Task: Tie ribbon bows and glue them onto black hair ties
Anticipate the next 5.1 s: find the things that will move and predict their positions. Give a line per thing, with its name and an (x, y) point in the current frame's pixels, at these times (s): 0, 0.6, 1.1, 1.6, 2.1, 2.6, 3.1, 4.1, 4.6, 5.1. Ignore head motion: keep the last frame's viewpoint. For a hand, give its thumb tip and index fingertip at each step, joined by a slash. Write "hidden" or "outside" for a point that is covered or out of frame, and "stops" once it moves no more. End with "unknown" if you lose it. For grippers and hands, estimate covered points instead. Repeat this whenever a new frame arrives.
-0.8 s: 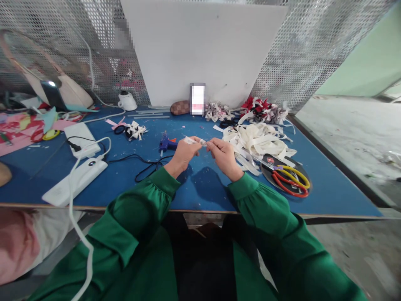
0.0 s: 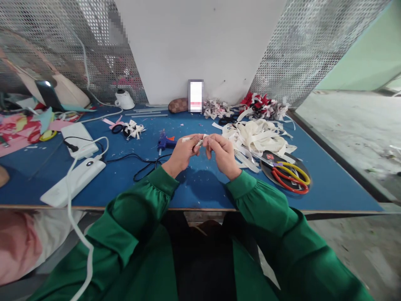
cream ribbon bow: (202, 140) (202, 140) (206, 140) (208, 138) (209, 140) (208, 145) (204, 141) (201, 140) (202, 145) (203, 148)
left hand: (204, 134)/(205, 141) (203, 133)/(201, 142) (203, 138)/(208, 150) (207, 143)/(210, 137) (215, 158)/(211, 140) (204, 147)/(209, 140) (206, 144)/(207, 137) (203, 147)/(207, 138) (199, 153)/(206, 147) (201, 156)/(208, 151)
right hand: (208, 138)/(206, 148) (206, 139)/(210, 148) (206, 136)/(205, 147) (206, 138)/(208, 146) (205, 146)/(210, 149) (204, 148)/(209, 154) (202, 145)/(206, 150) (207, 144)/(213, 150) stops

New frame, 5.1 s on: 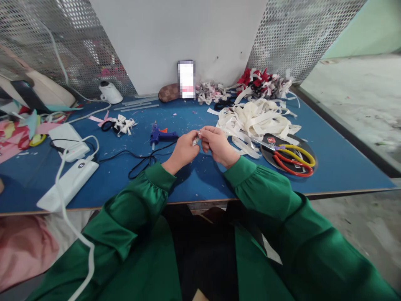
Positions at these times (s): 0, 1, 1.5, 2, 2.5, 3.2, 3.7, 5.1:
left hand: (196, 147)/(203, 141) (192, 134)/(197, 131) (196, 135)/(200, 131) (194, 132)/(196, 126) (197, 128)/(199, 128) (193, 140)/(200, 131) (192, 142)/(200, 134) (197, 126)/(201, 132)
right hand: (201, 132)/(205, 136) (194, 141)/(197, 143) (196, 126)/(202, 133) (197, 136)/(201, 139) (198, 131)/(200, 135) (194, 134)/(203, 140) (201, 133)/(203, 132) (189, 136)/(193, 145)

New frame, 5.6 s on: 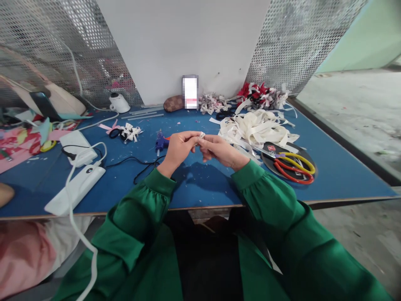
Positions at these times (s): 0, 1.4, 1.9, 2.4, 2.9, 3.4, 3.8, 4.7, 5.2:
left hand: (200, 138)/(203, 136) (198, 131)/(205, 134) (199, 137)/(200, 126) (199, 141)/(201, 126) (202, 138)/(200, 139) (200, 134)/(200, 139) (204, 136)/(200, 142) (199, 133)/(195, 143) (202, 131)/(194, 145)
right hand: (195, 140)/(198, 148) (197, 139)/(200, 143) (199, 137)/(204, 141) (202, 134)/(207, 140) (204, 131)/(204, 133) (205, 133)/(206, 134) (203, 131)/(204, 133) (203, 134)/(209, 144) (206, 131)/(213, 142)

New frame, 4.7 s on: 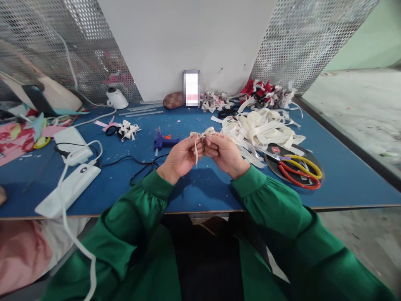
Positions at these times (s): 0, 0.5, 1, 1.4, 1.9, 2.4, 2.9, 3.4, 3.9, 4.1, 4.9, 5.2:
right hand: (205, 134)/(211, 145) (208, 131)/(215, 143) (199, 135)/(202, 146) (196, 142)/(202, 152) (197, 141)/(202, 150) (198, 135)/(197, 149) (196, 147)/(196, 144) (194, 140)/(194, 151) (199, 143)/(200, 152) (197, 143)/(200, 154) (197, 143)/(200, 147) (203, 136)/(205, 141)

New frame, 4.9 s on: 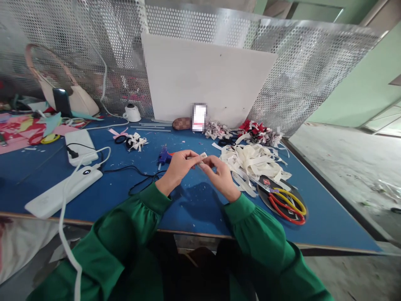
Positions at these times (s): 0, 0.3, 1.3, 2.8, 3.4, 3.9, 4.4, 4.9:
cream ribbon bow: (203, 156) (205, 164) (207, 164) (207, 165) (204, 162) (204, 164) (204, 161) (197, 164)
right hand: (201, 164)/(203, 168) (208, 159)/(209, 163) (209, 158)/(209, 160) (209, 161)/(210, 165) (211, 162)/(212, 164) (205, 159)/(206, 161) (206, 159)/(206, 163) (201, 167)/(201, 173)

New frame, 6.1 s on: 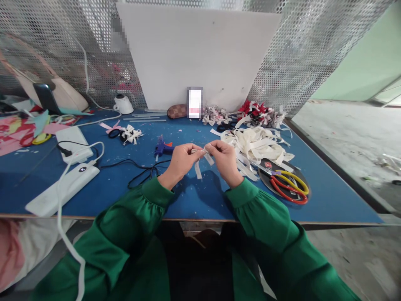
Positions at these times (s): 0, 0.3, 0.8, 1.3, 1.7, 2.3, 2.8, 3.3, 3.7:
right hand: (205, 145)/(207, 151) (205, 145)/(208, 153) (210, 143)/(210, 141) (202, 151)/(200, 152) (205, 148)/(204, 152) (202, 146)/(206, 151) (208, 144)/(211, 148) (207, 146)/(209, 150) (204, 145)/(206, 150)

